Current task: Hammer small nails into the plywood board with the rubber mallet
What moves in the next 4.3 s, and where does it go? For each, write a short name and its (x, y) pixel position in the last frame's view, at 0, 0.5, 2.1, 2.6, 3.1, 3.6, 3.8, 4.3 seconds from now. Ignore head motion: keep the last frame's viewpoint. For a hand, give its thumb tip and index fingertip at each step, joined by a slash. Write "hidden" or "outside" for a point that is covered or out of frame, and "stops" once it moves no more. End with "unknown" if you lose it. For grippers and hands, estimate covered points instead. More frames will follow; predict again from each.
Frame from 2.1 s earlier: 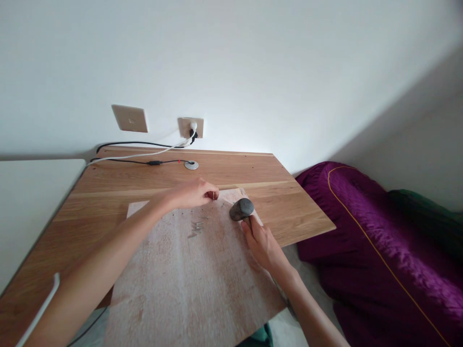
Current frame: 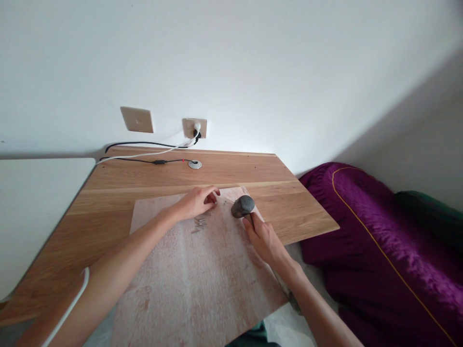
dark rubber mallet: (243, 207) (223, 198) (229, 195) (234, 209) (233, 209) (225, 199) (225, 199) (230, 206)
right hand: (245, 219)/(243, 223) (227, 208)/(225, 211) (230, 208)/(225, 206) (237, 221)/(233, 222) (237, 221)/(233, 222) (228, 210)/(226, 213) (228, 212)/(225, 214) (234, 219)/(232, 222)

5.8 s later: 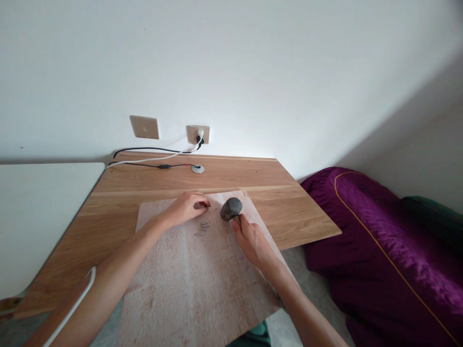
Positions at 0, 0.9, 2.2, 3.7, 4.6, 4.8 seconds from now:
dark rubber mallet: (231, 209) (231, 209) (217, 202) (227, 210) (233, 217) (233, 217)
left hand: (206, 207)/(209, 209) (208, 211)/(211, 206) (203, 208)/(215, 198) (207, 218)/(202, 215) (196, 203)/(196, 205) (194, 207)/(196, 209)
right hand: (234, 221)/(232, 224) (235, 221)/(233, 227) (221, 214)/(218, 216) (230, 223)/(227, 226) (236, 230)/(233, 234) (236, 230)/(233, 236)

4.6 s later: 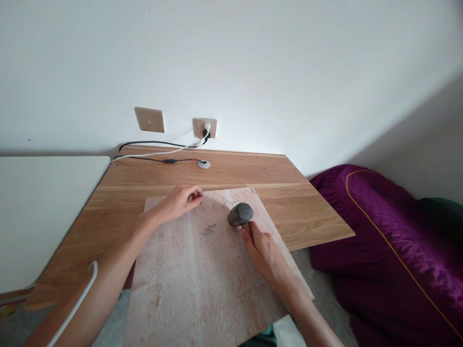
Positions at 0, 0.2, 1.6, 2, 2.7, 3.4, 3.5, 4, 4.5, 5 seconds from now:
dark rubber mallet: (241, 215) (241, 215) (240, 215) (241, 215) (241, 215) (235, 211) (228, 203) (213, 199) stops
small metal nail: (202, 198) (201, 203) (204, 205) (205, 206) (205, 205) (203, 207) (204, 206) hidden hidden hidden
right hand: (245, 229)/(241, 233) (244, 229)/(241, 234) (244, 229)/(241, 233) (244, 228)/(242, 232) (244, 228)/(241, 233) (238, 224)/(236, 231) (230, 218)/(228, 224) (217, 213)/(217, 216) stops

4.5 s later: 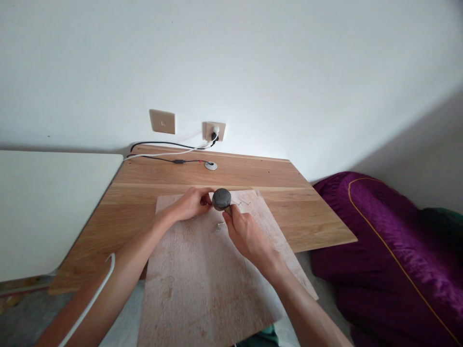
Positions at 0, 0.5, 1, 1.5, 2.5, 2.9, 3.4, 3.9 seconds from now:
dark rubber mallet: (221, 200) (221, 200) (237, 210) stops
right hand: (227, 214)/(225, 216) (226, 215)/(224, 217) (240, 223)/(238, 228) (243, 224)/(240, 229) stops

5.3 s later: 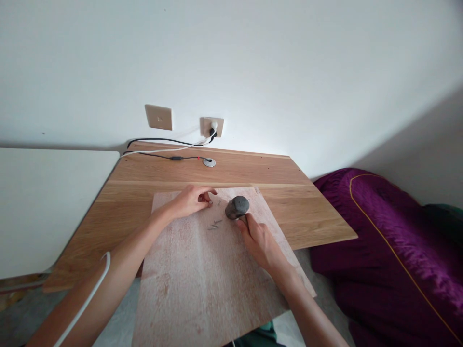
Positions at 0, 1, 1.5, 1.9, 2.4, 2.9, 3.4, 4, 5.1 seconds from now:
dark rubber mallet: (237, 208) (238, 208) (237, 208) (237, 208) (237, 208) (237, 208) (237, 208) (238, 209) (229, 202)
left hand: (209, 204)/(216, 198) (212, 205)/(209, 203) (213, 205)/(208, 203) (212, 203)/(206, 205) (211, 204)/(206, 206) (212, 206)/(208, 205) (210, 204)/(205, 206) (208, 205)/(207, 206) (205, 206)/(214, 194)
right hand: (240, 221)/(239, 227) (240, 221)/(239, 226) (240, 221)/(238, 227) (240, 222)/(239, 227) (240, 221)/(239, 227) (240, 221)/(239, 226) (240, 221)/(239, 227) (241, 221)/(239, 226) (232, 216)/(229, 219)

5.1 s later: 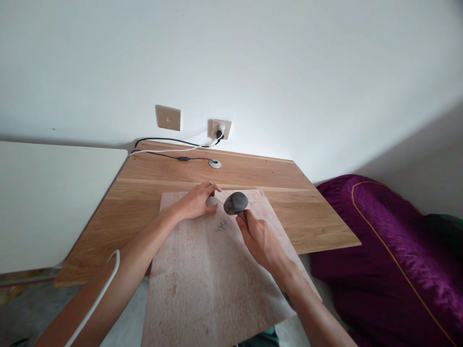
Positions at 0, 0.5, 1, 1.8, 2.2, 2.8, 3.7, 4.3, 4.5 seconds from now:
dark rubber mallet: (236, 203) (244, 211) stops
small metal nail: hidden (226, 223) (225, 206) (205, 202) stops
left hand: (211, 206)/(220, 195) (225, 222)/(220, 219) (225, 206)/(224, 208) (206, 202)/(208, 204) stops
right hand: (239, 218)/(236, 221) (246, 225)/(243, 229) stops

